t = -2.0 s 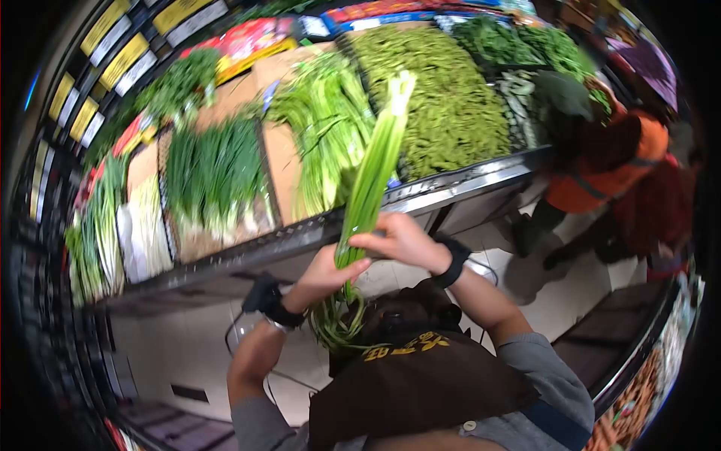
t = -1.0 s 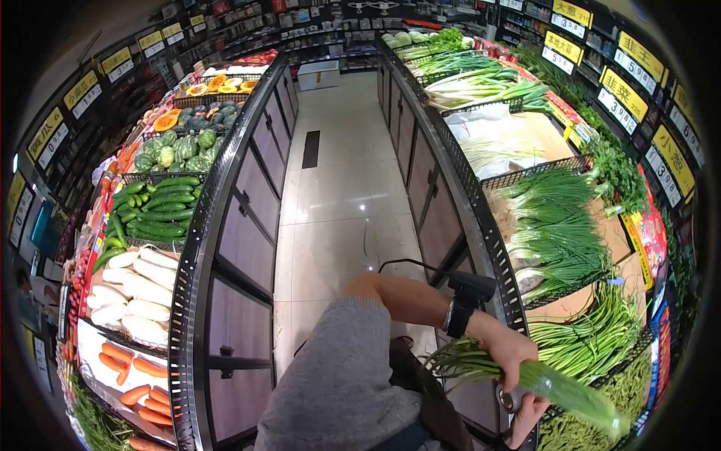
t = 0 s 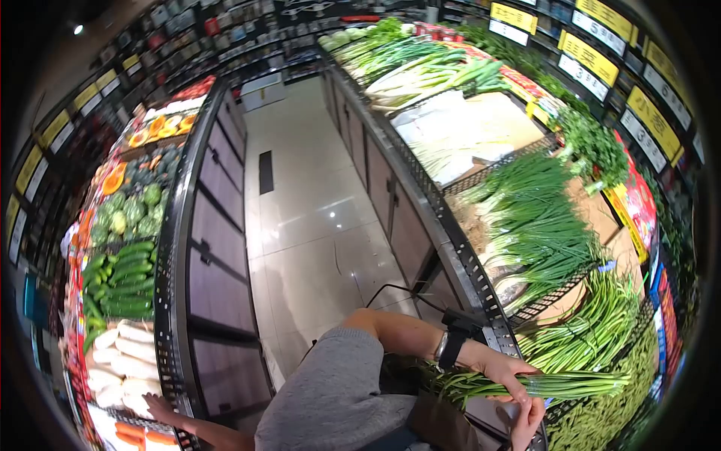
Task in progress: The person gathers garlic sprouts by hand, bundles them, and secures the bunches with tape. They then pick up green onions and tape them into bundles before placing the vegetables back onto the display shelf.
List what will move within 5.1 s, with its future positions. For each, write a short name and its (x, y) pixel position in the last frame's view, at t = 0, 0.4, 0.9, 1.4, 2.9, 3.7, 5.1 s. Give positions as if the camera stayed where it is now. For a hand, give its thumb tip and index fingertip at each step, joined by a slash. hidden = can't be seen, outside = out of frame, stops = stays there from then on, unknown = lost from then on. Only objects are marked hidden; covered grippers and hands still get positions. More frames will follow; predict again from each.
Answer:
taped bunch of garlic sprouts: (530, 386) (546, 360) (575, 299) (587, 303) stops
roll of clear tape: (497, 432) (497, 444) outside (592, 426) (585, 428) stops
bunch of garlic sprouts: hidden hidden hidden hidden (559, 335) (559, 320) (570, 328)
left hand: (520, 402)/(542, 392) (537, 348)/(549, 354) (586, 290)/(595, 298) (554, 341)/(556, 315) (564, 348)/(558, 330) (560, 327)/(559, 320) (582, 335)/(579, 335)
right hand: (520, 404)/(523, 395) (520, 408)/(511, 413) outside (584, 427)/(594, 419) (548, 367)/(550, 367) (551, 349)/(556, 348) (562, 342)/(558, 345)

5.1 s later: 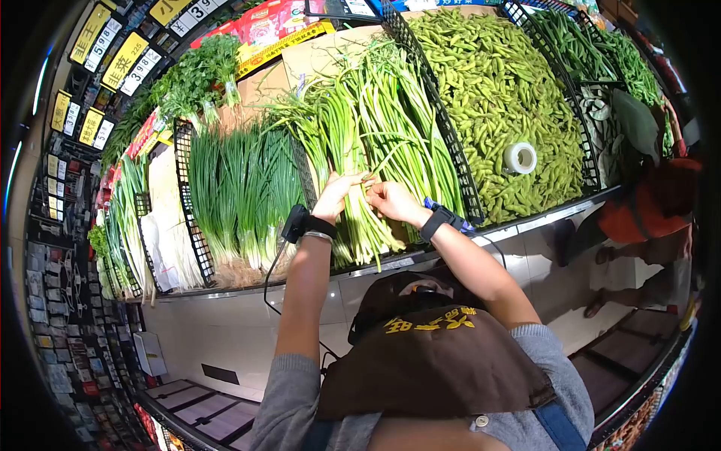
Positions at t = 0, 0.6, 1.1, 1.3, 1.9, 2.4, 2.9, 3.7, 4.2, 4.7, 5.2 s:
bunch of garlic sprouts: (351, 186) (155, 153) (436, 293) (446, 327) (488, 349) (475, 356) (445, 312) (448, 303) (433, 311) (432, 306) (437, 321)
left hand: (364, 172)/(367, 170) (163, 127)/(183, 95) (415, 312)/(445, 298) (430, 317)/(441, 298) (497, 317)/(514, 300) (480, 330)/(486, 319) (443, 279)/(443, 278) (450, 284)/(447, 283) (440, 286)/(440, 283) (445, 312)/(445, 296) (457, 325)/(455, 312)
right hand: (367, 201)/(370, 205) (373, 207)/(357, 185) (390, 345)/(407, 269) (433, 338)/(445, 319) (471, 367)/(472, 362) (470, 377)/(462, 371) (443, 329)/(438, 327) (442, 320)/(450, 310) (424, 319)/(424, 311) (421, 321)/(436, 301) (468, 294)/(473, 294)

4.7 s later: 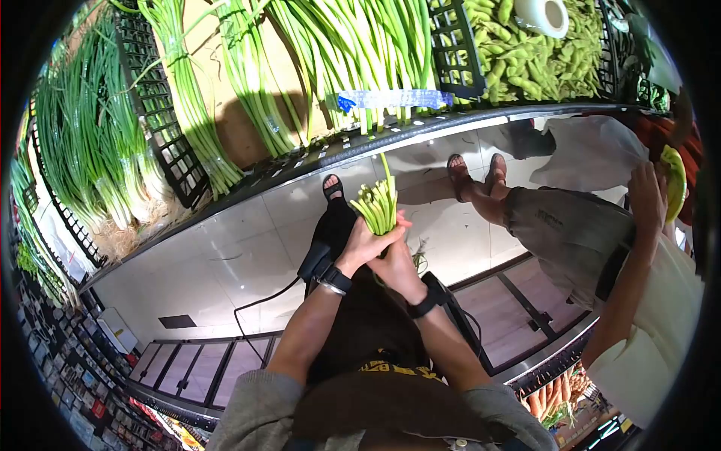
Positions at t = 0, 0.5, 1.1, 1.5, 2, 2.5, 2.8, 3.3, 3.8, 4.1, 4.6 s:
bunch of garlic sprouts: (382, 228) (400, 276) (393, 358) (387, 338) (411, 370) (395, 373) (371, 361) (388, 369) (392, 355) (384, 358) (363, 328)
left hand: (403, 236)/(399, 209) (437, 285)/(430, 258) (427, 371)/(429, 342) (431, 343)/(426, 327) (434, 381)/(439, 350) (423, 387)/(431, 354) (398, 377)/(396, 344) (402, 386)/(414, 360) (417, 368)/(417, 351) (414, 369)/(418, 345) (398, 332)/(392, 314)
right hand: (368, 253)/(386, 218) (470, 249)/(477, 247) (488, 364)/(506, 356) (522, 374)/(514, 366) (488, 440)/(502, 444) (452, 409)/(464, 401) (517, 397)/(517, 384) outside/(498, 441) (453, 368)/(469, 356) (445, 371)/(463, 365) (440, 373)/(459, 375)

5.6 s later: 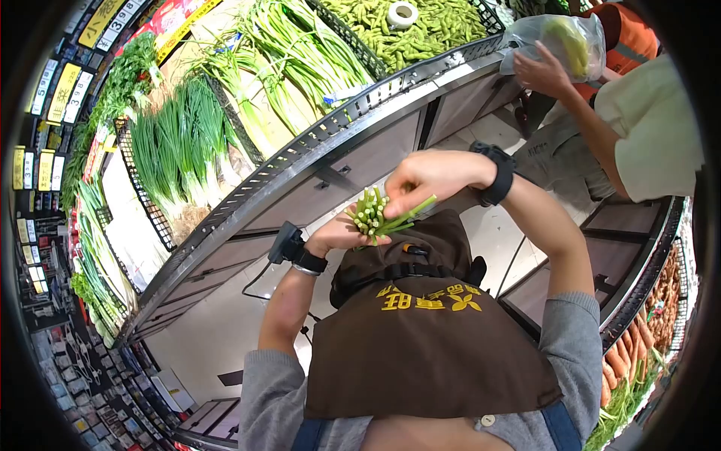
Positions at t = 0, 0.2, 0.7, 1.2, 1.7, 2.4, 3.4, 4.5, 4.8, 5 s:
bunch of garlic sprouts: (370, 222) (364, 225) (354, 204) (358, 205) (352, 209) (348, 224) (358, 167) (357, 182) (358, 180) (345, 170)
left hand: (388, 245)/(392, 214) (385, 248)/(390, 222) (364, 211)/(363, 191) (369, 208)/(359, 194) (361, 213)/(357, 200) (370, 228)/(368, 222) (377, 167)/(382, 151) (375, 199)/(376, 192) (384, 183)/(384, 168) (367, 164)/(356, 151)
right hand: (393, 203)/(406, 197) (393, 217)/(404, 216) (428, 182)/(430, 176) (391, 200)/(392, 190) (415, 180)/(420, 177) (426, 156)/(422, 154) (381, 70)/(375, 57) (371, 155)/(369, 148) (392, 122)/(386, 110) (408, 117)/(401, 107)

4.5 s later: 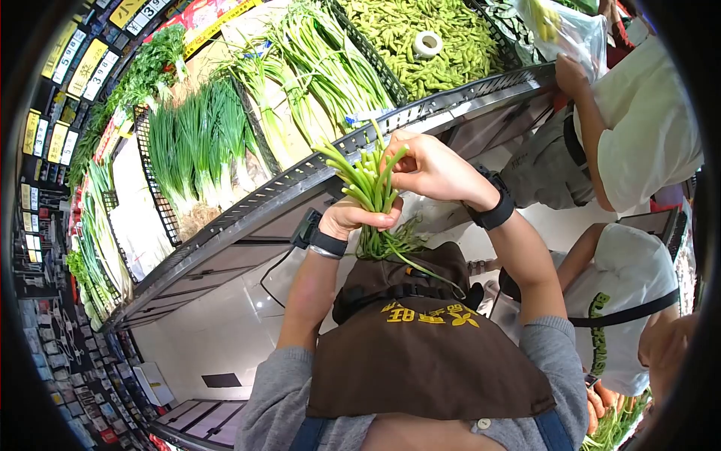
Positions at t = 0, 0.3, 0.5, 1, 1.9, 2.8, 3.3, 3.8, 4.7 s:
bunch of garlic sprouts: (376, 203) (375, 200) (363, 190) (372, 193) (415, 215) (371, 164) (427, 191) (429, 212) (409, 206)
left hand: (392, 220)/(392, 213) (399, 206)/(400, 192) (384, 186)/(376, 173) (385, 197)/(380, 179) (416, 225)/(415, 210) (389, 144)/(378, 134) (427, 173)/(433, 160) (429, 193)/(430, 189) (411, 190)/(407, 192)
right hand: (393, 179)/(391, 172) (416, 151)/(412, 141) (431, 148)/(426, 139) (411, 154)/(404, 155) (461, 193)/(459, 194) (407, 156)/(430, 76) (420, 214)/(416, 213) (427, 233)/(426, 227) (401, 222)/(415, 205)

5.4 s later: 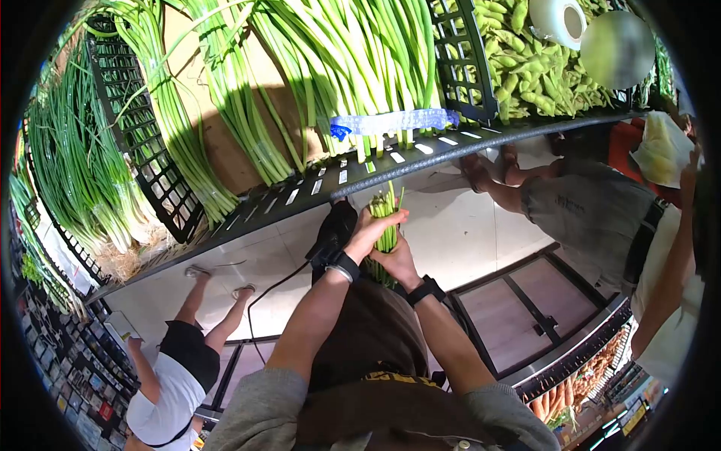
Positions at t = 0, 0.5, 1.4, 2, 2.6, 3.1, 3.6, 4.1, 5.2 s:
roll of clear tape: (559, 20) (559, 20) (559, 20) (559, 20) (559, 20) (559, 20) (559, 20) (575, 16) (404, 298)
bunch of garlic sprouts: (385, 235) (387, 274) (384, 255) (374, 233) (363, 292) (308, 413) (262, 395) (196, 388) (303, 357)
left hand: (401, 212)/(397, 203) (414, 268)/(415, 263) (379, 188)/(379, 191) (376, 195)/(374, 193) (387, 302)/(403, 266) (359, 393)/(354, 362) (276, 397)/(277, 384) (116, 365)/(123, 362) (322, 342)/(311, 331)
right hand: (367, 251)/(376, 227) (414, 223)/(409, 215) (370, 252)/(369, 245) (359, 242)/(361, 229) (340, 306)/(342, 273) outside (403, 341)/(433, 174) (598, 41)/(609, 9) (386, 346)/(394, 333)

